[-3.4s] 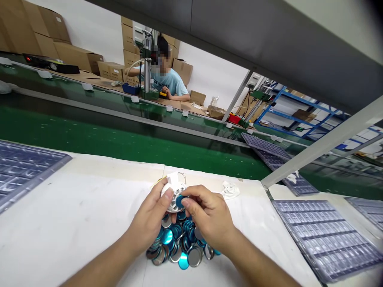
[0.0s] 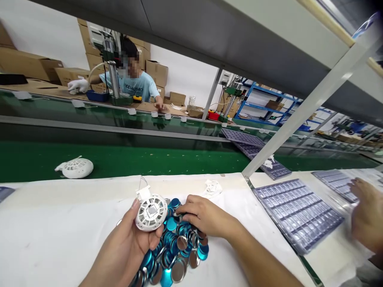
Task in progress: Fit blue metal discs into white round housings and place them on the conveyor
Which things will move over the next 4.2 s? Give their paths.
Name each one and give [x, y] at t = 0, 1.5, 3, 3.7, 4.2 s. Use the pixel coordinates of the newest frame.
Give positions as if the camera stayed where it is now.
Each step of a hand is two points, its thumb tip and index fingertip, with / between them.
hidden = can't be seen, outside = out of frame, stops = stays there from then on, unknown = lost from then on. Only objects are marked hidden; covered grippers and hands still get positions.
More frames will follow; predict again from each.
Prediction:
white round housing: [151, 213] [161, 221] [149, 217] [143, 196] [161, 226]
blue metal disc: hidden [174, 229] [144, 214] [144, 190] hidden
left hand: [146, 202]/[156, 205] [164, 211]/[164, 224] [147, 205]/[157, 203] [138, 192]/[146, 186] [168, 233]/[144, 193]
right hand: [185, 215]/[174, 216] [177, 228]/[171, 221] [192, 202]/[180, 195] [188, 204]/[184, 193] [183, 230]/[179, 200]

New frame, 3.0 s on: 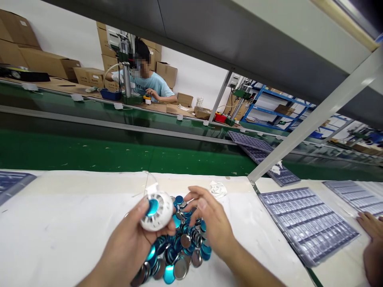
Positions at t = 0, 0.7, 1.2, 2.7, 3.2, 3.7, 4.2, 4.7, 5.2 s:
white round housing: [157, 210] [152, 190] [170, 220] [175, 236] [174, 234] [172, 235] [173, 236] [176, 234] [141, 184]
blue metal disc: [153, 207] [152, 185] hidden hidden hidden hidden hidden hidden hidden
white wiping cloth: [218, 189] [218, 189] [218, 189] [170, 237] [171, 243] [181, 220] [181, 227] [174, 254] [207, 183]
left hand: [156, 199]/[164, 198] [147, 186]/[154, 181] [175, 228]/[153, 188] [176, 258]/[169, 198] [177, 255]/[165, 193] [175, 256]/[164, 193] [175, 259]/[164, 193] [173, 266]/[167, 196] [147, 186]/[126, 164]
right hand: [198, 200]/[186, 193] [193, 202]/[190, 191] [188, 227]/[184, 197] [168, 248]/[182, 235] [181, 243]/[178, 251] [177, 230]/[185, 226] [190, 250]/[169, 239] [189, 268]/[171, 249] [211, 186]/[205, 182]

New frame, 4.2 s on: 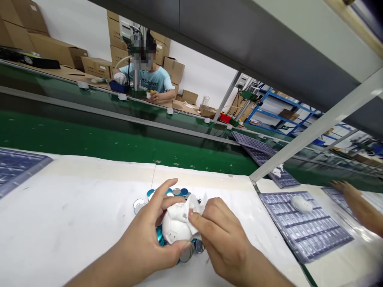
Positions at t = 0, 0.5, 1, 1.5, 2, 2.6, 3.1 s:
white round housing: [177, 224] [179, 223] [147, 175] [151, 177] [151, 177] [154, 178] [168, 193]
white wiping cloth: [191, 212] [186, 234] [212, 177] [167, 209] [169, 181] [186, 180] [181, 189]
left hand: [184, 240]/[173, 182] [182, 246]/[176, 185] [156, 176]/[136, 154] [108, 179]/[163, 165] [131, 187]/[166, 170] [157, 189]/[148, 169] [168, 199]/[158, 176]
right hand: [199, 233]/[182, 221] [200, 246]/[183, 230] [216, 181]/[210, 177] [180, 214]/[168, 216] [180, 185]/[175, 185] [186, 183]/[187, 183] [179, 195]/[175, 194]

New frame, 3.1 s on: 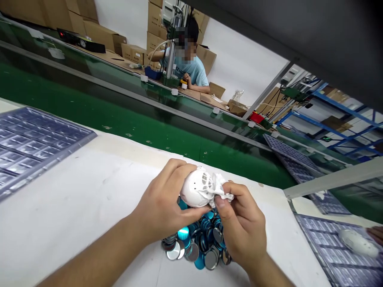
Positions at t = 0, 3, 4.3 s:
white round housing: [197, 187] hidden [90, 73]
white round housing: hidden [367, 240] [296, 225]
white wiping cloth: [220, 190] [238, 184] [238, 184]
right hand: [220, 197]/[215, 194] [259, 214]/[289, 185] [232, 227]/[227, 225]

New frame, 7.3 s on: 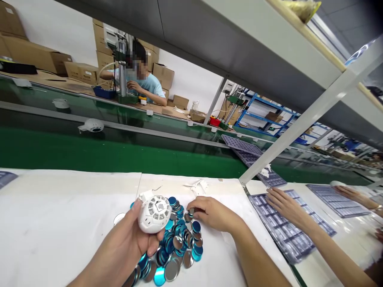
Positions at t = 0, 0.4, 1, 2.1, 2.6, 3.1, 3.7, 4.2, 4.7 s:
white round housing: [155, 214] [163, 216] [168, 223] [164, 236] [138, 178] [125, 151] stops
white round housing: hidden [273, 195] [273, 195] [273, 195] [283, 192] [288, 190] [160, 213] [159, 221] [159, 227]
blue metal disc: hidden [187, 220] [179, 229] [166, 245] [143, 192] [125, 151] hidden hidden hidden
blue metal disc: hidden hidden hidden hidden hidden hidden [196, 225] [179, 228] [168, 225]
left hand: [145, 199]/[162, 211] [159, 208]/[167, 200] [165, 218]/[173, 207] [166, 230]/[170, 216] unknown
right hand: [195, 213]/[186, 215] [190, 215]/[189, 214] [181, 223]/[178, 223] [169, 246]/[158, 215] [263, 181]/[267, 175] [276, 185]/[287, 182] [202, 226]/[198, 222] [183, 225]/[187, 222] [169, 225]/[171, 223]

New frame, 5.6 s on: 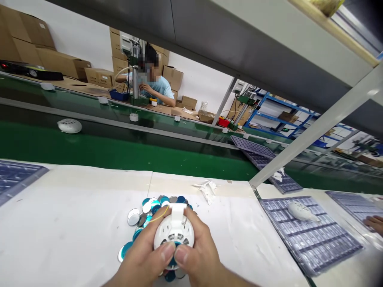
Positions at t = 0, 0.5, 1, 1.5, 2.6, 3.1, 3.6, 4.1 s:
white round housing: [174, 237] [153, 185] [147, 172] [84, 145] stops
white round housing: [300, 211] [300, 211] [308, 203] [176, 218] [176, 218] [177, 223] [186, 236] [184, 237]
blue metal disc: [174, 254] [161, 213] [150, 180] [142, 153] hidden hidden hidden hidden
blue metal disc: hidden hidden hidden hidden [186, 228] [184, 229] [182, 242] [180, 256]
right hand: [180, 258]/[161, 215] [265, 189]/[265, 182] [296, 198]/[312, 195] [186, 230]/[190, 190] [188, 231]/[187, 227] [185, 230]/[186, 219] [182, 245]/[178, 208] unknown

